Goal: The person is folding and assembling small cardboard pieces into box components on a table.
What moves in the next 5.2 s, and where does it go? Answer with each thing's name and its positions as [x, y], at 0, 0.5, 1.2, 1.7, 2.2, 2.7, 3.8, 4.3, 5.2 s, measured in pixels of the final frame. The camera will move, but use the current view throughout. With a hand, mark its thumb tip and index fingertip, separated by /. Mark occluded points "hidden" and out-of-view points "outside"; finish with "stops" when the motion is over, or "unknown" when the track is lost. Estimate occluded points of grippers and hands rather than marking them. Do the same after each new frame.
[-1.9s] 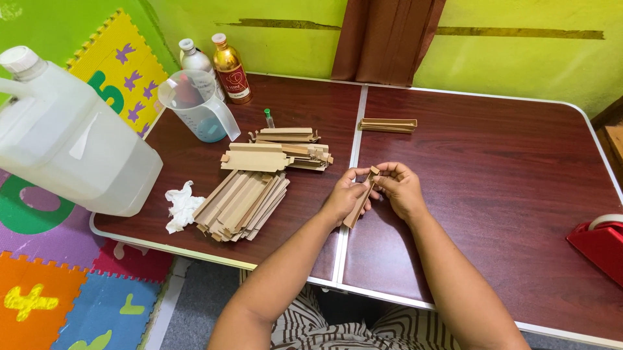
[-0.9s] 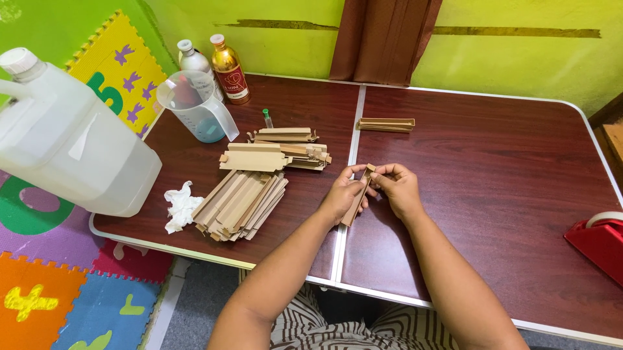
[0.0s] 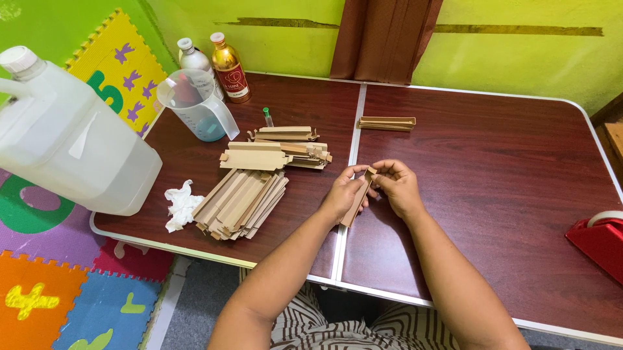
narrow folded cardboard tray: [357, 197] [357, 200] [362, 204] [361, 197] [361, 191] [360, 182] [364, 184] [367, 179] [381, 159]
left hand: [363, 178]/[368, 166] [362, 180]/[368, 168] [367, 184]/[375, 173] [360, 178]/[366, 167] [364, 178]/[370, 162] [369, 181]/[370, 164] [374, 182]/[378, 175] [374, 188]/[373, 174] [360, 171]/[352, 157]
right hand: [371, 177]/[375, 164] [373, 178]/[372, 167] [375, 178]/[376, 173] [378, 174]/[383, 162] [371, 172]/[372, 163] [373, 172]/[375, 163] [377, 178]/[379, 168] [387, 166]/[384, 158] [415, 152]/[409, 146]

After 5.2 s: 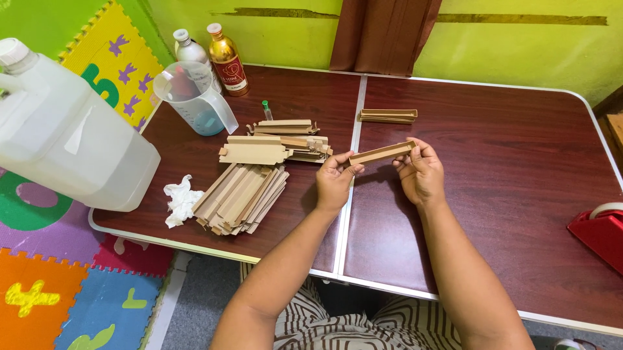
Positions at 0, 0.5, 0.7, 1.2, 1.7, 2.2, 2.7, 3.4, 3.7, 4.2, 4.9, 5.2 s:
narrow folded cardboard tray: [382, 153] [376, 153] [374, 156] [368, 165] [375, 151] [365, 158] [365, 155] [382, 131] [387, 135] [387, 136] [387, 133] [387, 130]
left hand: [361, 166]/[352, 151] [350, 161]/[341, 146] [345, 161]/[342, 149] [344, 166]/[344, 156] [348, 164]/[341, 143] [338, 154]/[335, 146] [336, 152]/[338, 149] [376, 176]/[365, 162] [379, 164]/[368, 161] [371, 157]/[365, 137] stops
right hand: [416, 146]/[410, 139] [408, 152]/[409, 140] [399, 157]/[400, 144] [381, 168]/[380, 156] [409, 149]/[406, 143] [394, 157]/[393, 159] [398, 152]/[396, 160] [410, 137]/[410, 137] [413, 133]/[415, 129] [408, 138]/[411, 136] [410, 138]/[417, 131] [410, 139]/[415, 131]

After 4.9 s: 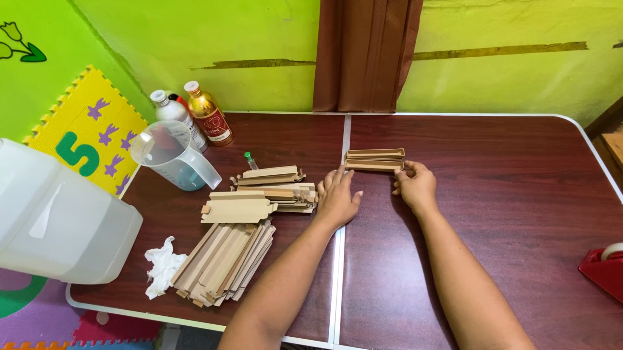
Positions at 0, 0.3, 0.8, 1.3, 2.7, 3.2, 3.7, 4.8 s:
tabbed cardboard box blank: [237, 208] [237, 208] [237, 208] [237, 208] [275, 155] [369, 202] [374, 209] [374, 202]
left hand: [361, 196]/[352, 174] [361, 195]/[353, 173] [357, 196]/[334, 162] [350, 187]/[337, 170] [278, 176]/[276, 171] [360, 196]/[359, 200] [359, 200]/[358, 206] [358, 202]/[357, 200]
right hand: [397, 170]/[404, 162] [397, 171]/[403, 162] [401, 170]/[404, 166] [389, 172]/[393, 170] [381, 193]/[382, 187] [386, 193]/[381, 187] [380, 203]/[387, 200] [388, 190]/[390, 184]

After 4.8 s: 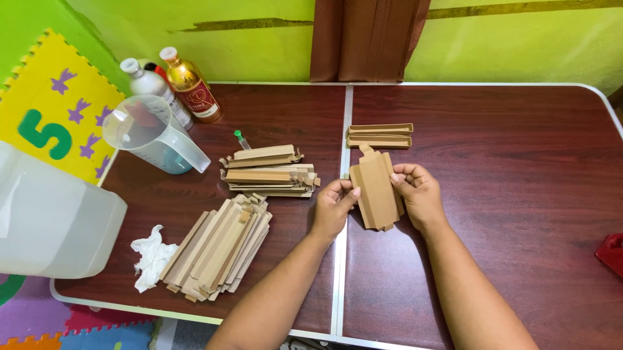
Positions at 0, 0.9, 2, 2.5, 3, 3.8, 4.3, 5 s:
tabbed cardboard box blank: [376, 190] [372, 194] [353, 185] [358, 184] [352, 190] [348, 199] [347, 202] [344, 193]
left hand: [359, 189]/[357, 187] [360, 188]/[362, 184] [347, 179]/[346, 178] [338, 178]/[327, 166] [353, 181]/[344, 167] [358, 183]/[346, 174] [340, 174]/[334, 174] [359, 182]/[349, 176]
right hand: [391, 175]/[394, 168] [385, 178]/[383, 171] [357, 208]/[361, 176] [366, 197]/[369, 171] [365, 199]/[362, 180] [363, 197]/[360, 197] [357, 208]/[359, 202] [361, 204]/[364, 205]

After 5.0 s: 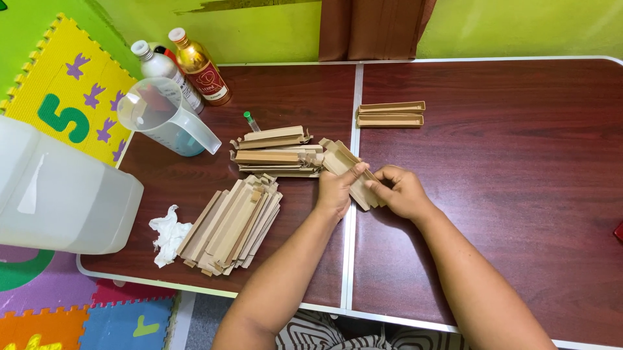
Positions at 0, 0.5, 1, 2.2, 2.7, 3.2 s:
tabbed cardboard box blank: [352, 175] [349, 169] [361, 154] [370, 160] [376, 164] [371, 163]
left hand: [367, 164]/[358, 158] [370, 165]/[361, 160] [339, 154]/[348, 153] [362, 163]/[365, 162] [376, 173]/[373, 168] [372, 170]/[368, 171]
right hand: [369, 186]/[373, 187] [370, 185]/[376, 190] [377, 174]/[380, 177] [367, 182]/[373, 181] stops

